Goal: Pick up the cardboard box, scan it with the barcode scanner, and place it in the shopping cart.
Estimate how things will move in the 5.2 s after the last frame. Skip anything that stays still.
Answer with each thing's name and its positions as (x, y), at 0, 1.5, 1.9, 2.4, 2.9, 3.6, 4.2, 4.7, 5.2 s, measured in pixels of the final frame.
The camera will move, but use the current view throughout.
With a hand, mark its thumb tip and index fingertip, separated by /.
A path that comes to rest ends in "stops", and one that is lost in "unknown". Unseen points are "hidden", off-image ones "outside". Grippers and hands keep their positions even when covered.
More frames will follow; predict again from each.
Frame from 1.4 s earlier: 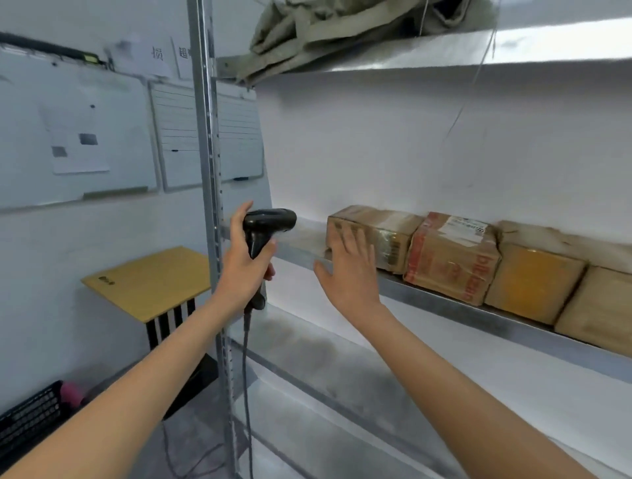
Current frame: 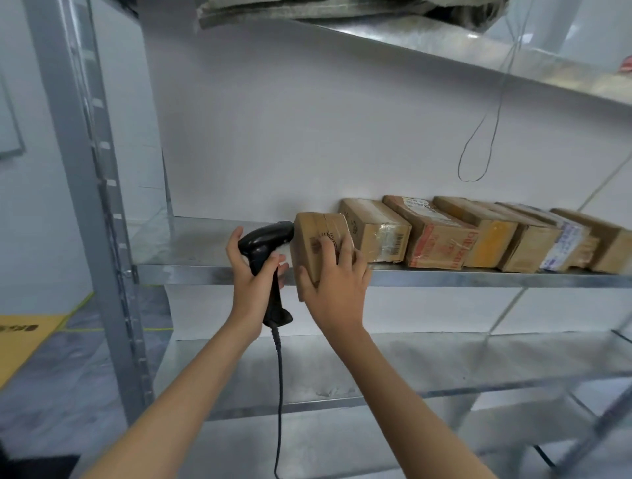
black barcode scanner: (265, 257) (255, 276) (251, 288) (242, 330) (233, 420) (289, 420) (472, 399) outside outside
small cardboard box with green-edged label: (322, 247) (309, 283) (315, 285) (315, 328) (322, 393) (355, 396) (554, 431) outside outside
left hand: (277, 253)/(246, 227) (267, 279)/(230, 245) (263, 287)/(234, 255) (258, 334)/(222, 295) (245, 435)/(221, 383) (303, 447)/(276, 385) (480, 415)/(471, 371) outside outside
right hand: (303, 266)/(323, 241) (295, 294)/(328, 260) (297, 309)/(339, 264) (281, 360)/(344, 311) (288, 424)/(354, 379) (318, 429)/(383, 385) (501, 455)/(576, 430) outside outside

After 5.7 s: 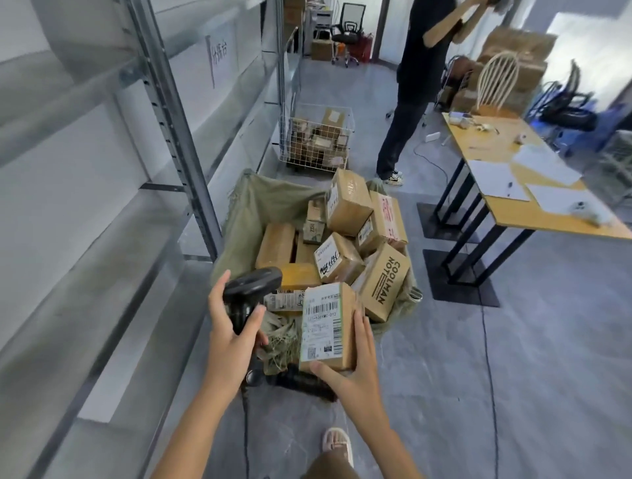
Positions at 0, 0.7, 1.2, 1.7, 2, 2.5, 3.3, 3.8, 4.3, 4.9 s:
black barcode scanner: (246, 299) (283, 238) (228, 317) hidden hidden hidden hidden hidden hidden hidden
small cardboard box with green-edged label: (331, 326) (361, 213) (361, 223) hidden hidden hidden hidden hidden hidden hidden
left hand: (262, 306)/(238, 272) (290, 246)/(275, 217) (233, 321)/(208, 293) unknown
right hand: (310, 363)/(358, 305) (355, 227)/(372, 213) (292, 281)/(293, 242) outside outside unknown

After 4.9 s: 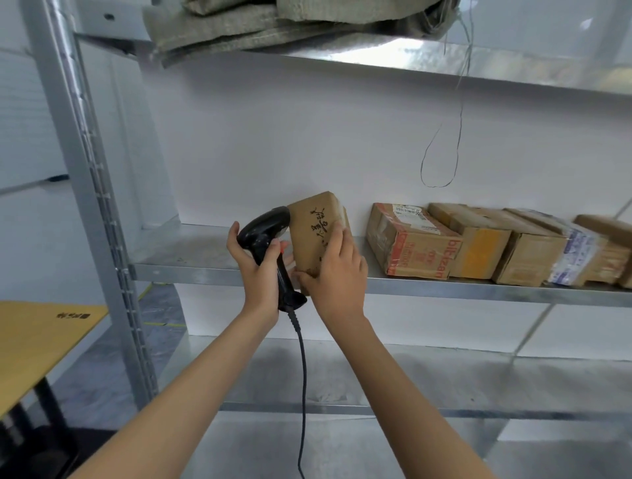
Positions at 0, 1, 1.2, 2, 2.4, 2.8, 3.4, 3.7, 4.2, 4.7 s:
black barcode scanner: (265, 242) (270, 248) (274, 246) (272, 244) (261, 278) (251, 293) (252, 311) (248, 315) (218, 372) (125, 471)
small clear-taped cardboard box with handwriting: (319, 233) (324, 243) (333, 239) (335, 250) (333, 268) (331, 292) (333, 302) (335, 313) (335, 344) (305, 382)
left hand: (274, 241)/(238, 222) (277, 242)/(244, 229) (282, 241)/(247, 226) (284, 251)/(249, 211) (260, 302)/(254, 242) (239, 315)/(253, 257) (238, 334)/(257, 277) (236, 342)/(245, 279) (204, 406)/(212, 331) outside/(115, 411)
right hand: (296, 271)/(337, 222) (318, 260)/(351, 220) (298, 265)/(356, 223) (318, 281)/(367, 227) (329, 300)/(355, 237) (325, 317)/(333, 250) (327, 326)/(337, 256) (327, 343)/(337, 266) (325, 384)/(340, 290) (291, 443)/(322, 319)

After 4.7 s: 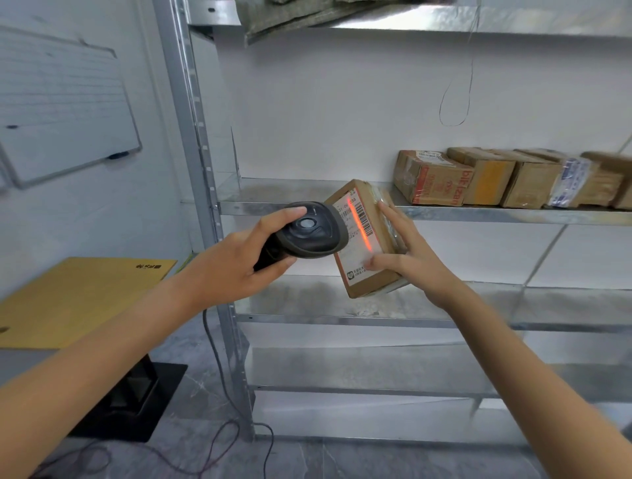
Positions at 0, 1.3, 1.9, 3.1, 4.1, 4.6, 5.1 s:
black barcode scanner: (301, 236) (283, 253) (253, 254) (324, 280) outside outside outside
small clear-taped cardboard box with handwriting: (366, 238) (347, 261) (327, 262) (381, 291) outside outside outside
left hand: (292, 257)/(300, 205) (275, 270)/(280, 208) (246, 272)/(247, 207) (323, 298)/(322, 250) outside outside outside
right hand: (363, 262)/(375, 203) (346, 282)/(361, 214) (335, 280)/(348, 212) (378, 316)/(391, 269) outside outside outside

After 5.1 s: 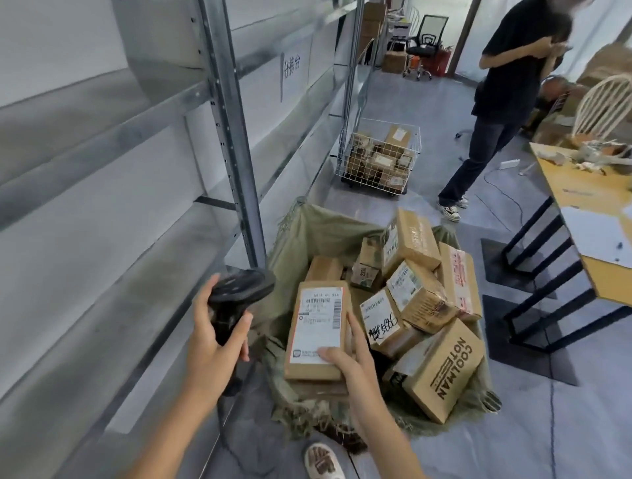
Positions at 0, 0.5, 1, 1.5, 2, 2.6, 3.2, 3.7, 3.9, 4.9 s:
black barcode scanner: (234, 302) (232, 276) (201, 292) outside hidden hidden hidden hidden hidden hidden
small clear-taped cardboard box with handwriting: (320, 334) (298, 261) (299, 253) stops
left hand: (246, 317)/(226, 280) (241, 285)/(215, 255) (213, 305)/(185, 273) outside unknown
right hand: (317, 356)/(344, 311) (291, 250)/(317, 241) (280, 259)/(310, 238) outside/(23, 467) unknown

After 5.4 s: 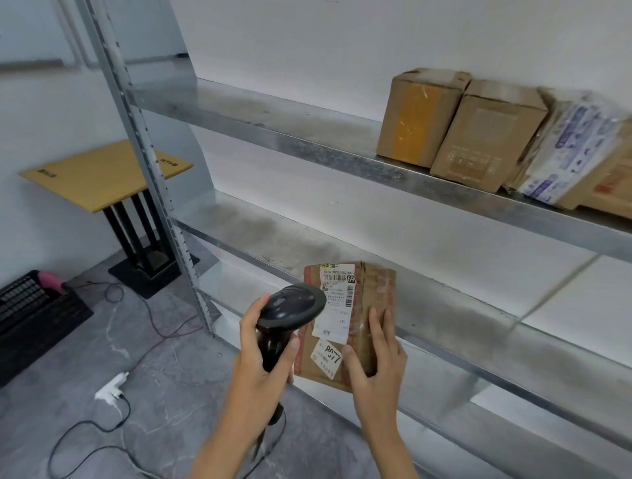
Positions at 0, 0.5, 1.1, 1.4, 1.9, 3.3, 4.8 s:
black barcode scanner: (284, 322) (289, 319) (324, 324) (431, 348) outside outside (327, 86)
cardboard box with red tape: (347, 324) (349, 323) (395, 350) (528, 412) outside hidden hidden
left hand: (297, 345)/(267, 297) (308, 339)/(273, 297) (336, 344)/(317, 301) (433, 369)/(439, 326) outside outside (338, 98)/(312, 39)
right hand: (340, 350)/(370, 308) (340, 351)/(369, 309) (387, 376)/(427, 343) (526, 442)/(589, 429) outside outside (377, 102)/(436, 52)

